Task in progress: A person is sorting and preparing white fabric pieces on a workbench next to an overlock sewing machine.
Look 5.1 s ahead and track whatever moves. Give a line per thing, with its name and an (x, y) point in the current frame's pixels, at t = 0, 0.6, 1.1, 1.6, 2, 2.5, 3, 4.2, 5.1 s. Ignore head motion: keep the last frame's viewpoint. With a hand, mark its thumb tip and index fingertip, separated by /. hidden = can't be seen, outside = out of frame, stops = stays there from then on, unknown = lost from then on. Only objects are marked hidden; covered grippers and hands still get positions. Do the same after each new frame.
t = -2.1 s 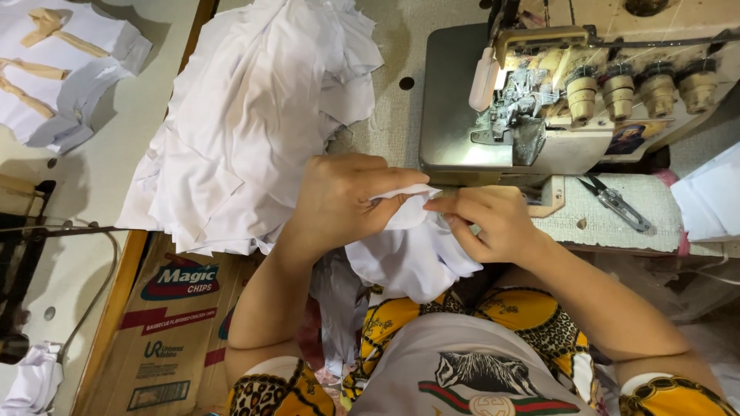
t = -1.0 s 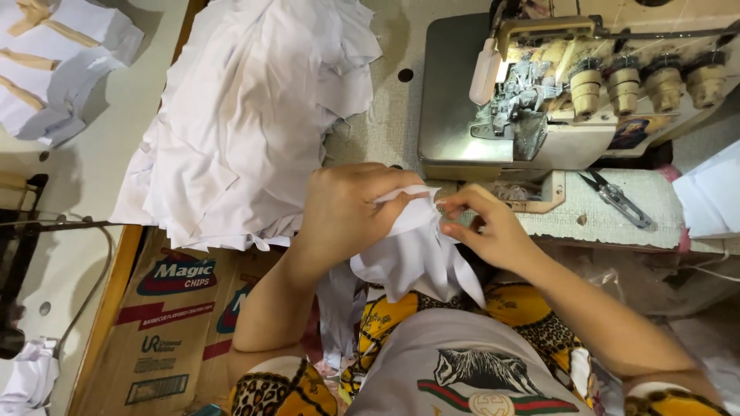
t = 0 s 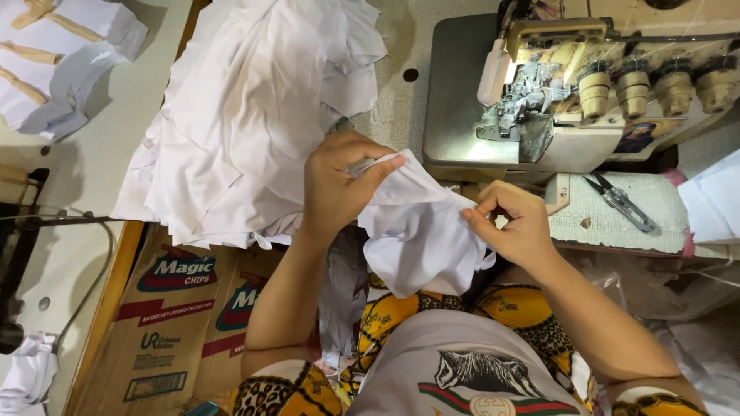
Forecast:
white fabric garment piece: (423, 231) (439, 208) (445, 197) (450, 200) (454, 182) (451, 178) (435, 181) (427, 182) (429, 147)
left hand: (401, 159)/(396, 158) (466, 120)/(460, 114) (499, 176)/(508, 144) (509, 162)/(509, 132) (477, 117)/(474, 82) (407, 214)/(399, 216) (388, 186)/(364, 145) (376, 187)/(374, 166) (407, 62)/(397, 37)
right hand: (461, 211)/(475, 218) (484, 208)/(500, 218) (499, 226)/(512, 239) (507, 213)/(518, 230) (501, 180)/(514, 196) (492, 212)/(508, 216) (494, 225)/(479, 220) (492, 266)/(492, 271) (483, 192)/(487, 199)

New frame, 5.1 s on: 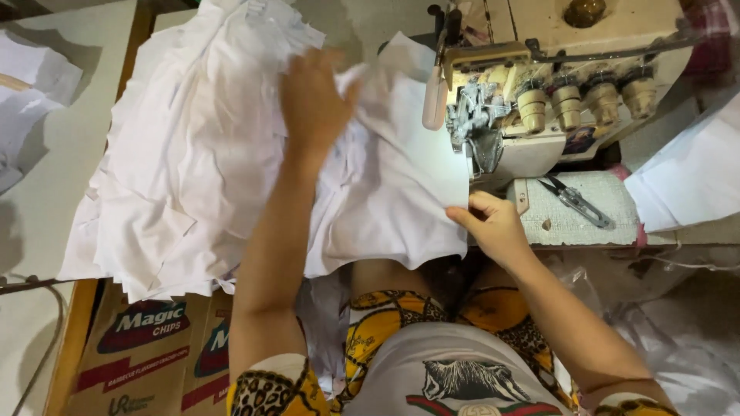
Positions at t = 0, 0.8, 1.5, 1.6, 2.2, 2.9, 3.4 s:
white fabric garment piece: (391, 173) (397, 183) (399, 178) (395, 171) (379, 123) (372, 184) (383, 200)
left hand: (358, 92)/(344, 69) (466, 286)/(477, 286) (423, 277)/(430, 282) (417, 274)/(427, 281) (423, 163)/(431, 154) (431, 192)/(412, 157) (401, 176)/(391, 173)
right hand: (450, 211)/(454, 218) (481, 294)/(481, 277) (475, 300)/(468, 299) (471, 292)/(465, 291) (464, 177)/(496, 189) (556, 200)/(572, 191) (588, 199)/(596, 210)

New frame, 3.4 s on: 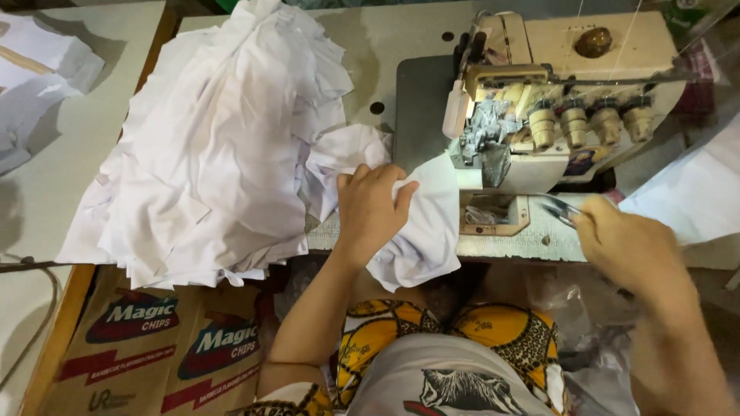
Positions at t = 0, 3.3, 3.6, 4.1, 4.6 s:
white fabric garment piece: (393, 208) (283, 278) (286, 240) (261, 220) (265, 223)
left hand: (412, 187)/(402, 183) outside (166, 200)/(175, 193) (163, 113)/(152, 114) (171, 110)/(172, 107)
right hand: (584, 220)/(590, 231) (524, 258)/(493, 253) (406, 263)/(405, 268) (212, 128)/(188, 102) (209, 124)/(187, 116)

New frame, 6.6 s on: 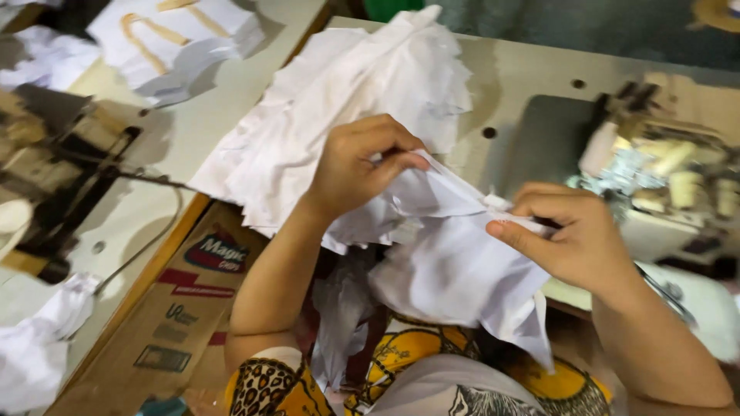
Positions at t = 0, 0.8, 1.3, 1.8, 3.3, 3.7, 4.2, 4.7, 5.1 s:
white fabric garment piece: (457, 254) (566, 280) (501, 255) (519, 246) (490, 234) (495, 209) (495, 175) (516, 198) (517, 207)
left hand: (429, 162)/(423, 155) (541, 181)/(540, 184) (555, 192)/(552, 179) (593, 257)/(598, 220) (415, 213)/(390, 224) (425, 170)/(410, 173) (486, 67)/(471, 56) (559, 320)/(559, 302) (555, 309)/(567, 310)
right hand: (493, 224)/(520, 238) (609, 251)/(611, 271) (544, 268)/(539, 272) (567, 295)/(557, 298) (537, 307)/(534, 311) (536, 311)/(535, 323) (543, 270)/(540, 288) (544, 308)/(548, 319) (571, 330)/(566, 330)

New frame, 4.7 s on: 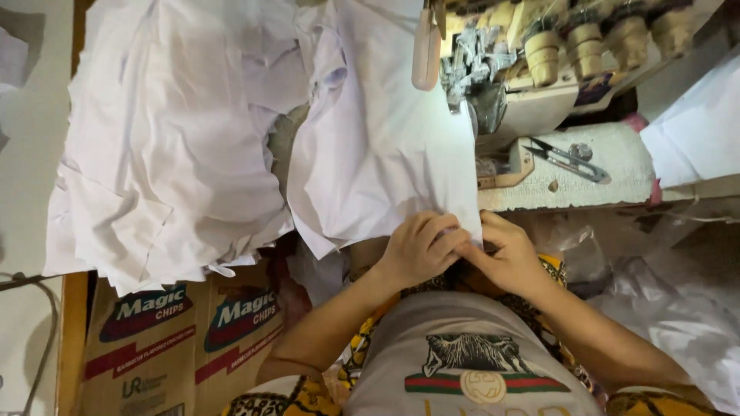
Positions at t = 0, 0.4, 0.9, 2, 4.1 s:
white fabric garment piece: (384, 133) (389, 143) (395, 145) (383, 107) (356, 172)
metal thread snips: (568, 162) (568, 162) (568, 162) (568, 162) (467, 135)
left hand: (470, 251)/(465, 232) (462, 243)/(473, 239) (481, 244)/(489, 245) (416, 159)/(424, 140) (352, 194)/(358, 180)
right hand: (455, 242)/(463, 250) (487, 252)/(484, 254) (491, 252)/(487, 254) (461, 173)/(497, 177) (469, 143)/(478, 123)

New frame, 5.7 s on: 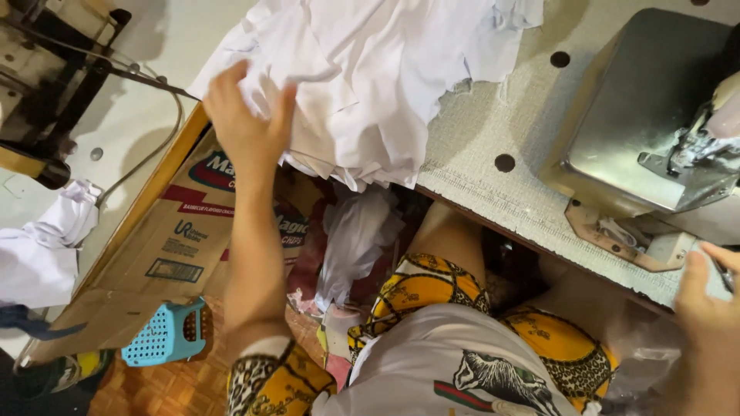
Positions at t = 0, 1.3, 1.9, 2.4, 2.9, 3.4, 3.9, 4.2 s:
white fabric garment piece: (376, 75) (472, 61) (663, 170) (603, 277) (598, 309) (687, 288) (618, 186) (573, 205)
left hand: (289, 89)/(254, 71) (445, 68)/(433, 58) (510, 147)/(507, 131) (455, 217)/(465, 223) (552, 224)/(577, 197) (485, 200)/(491, 186) (634, 5)/outside (638, 125)/(669, 101)

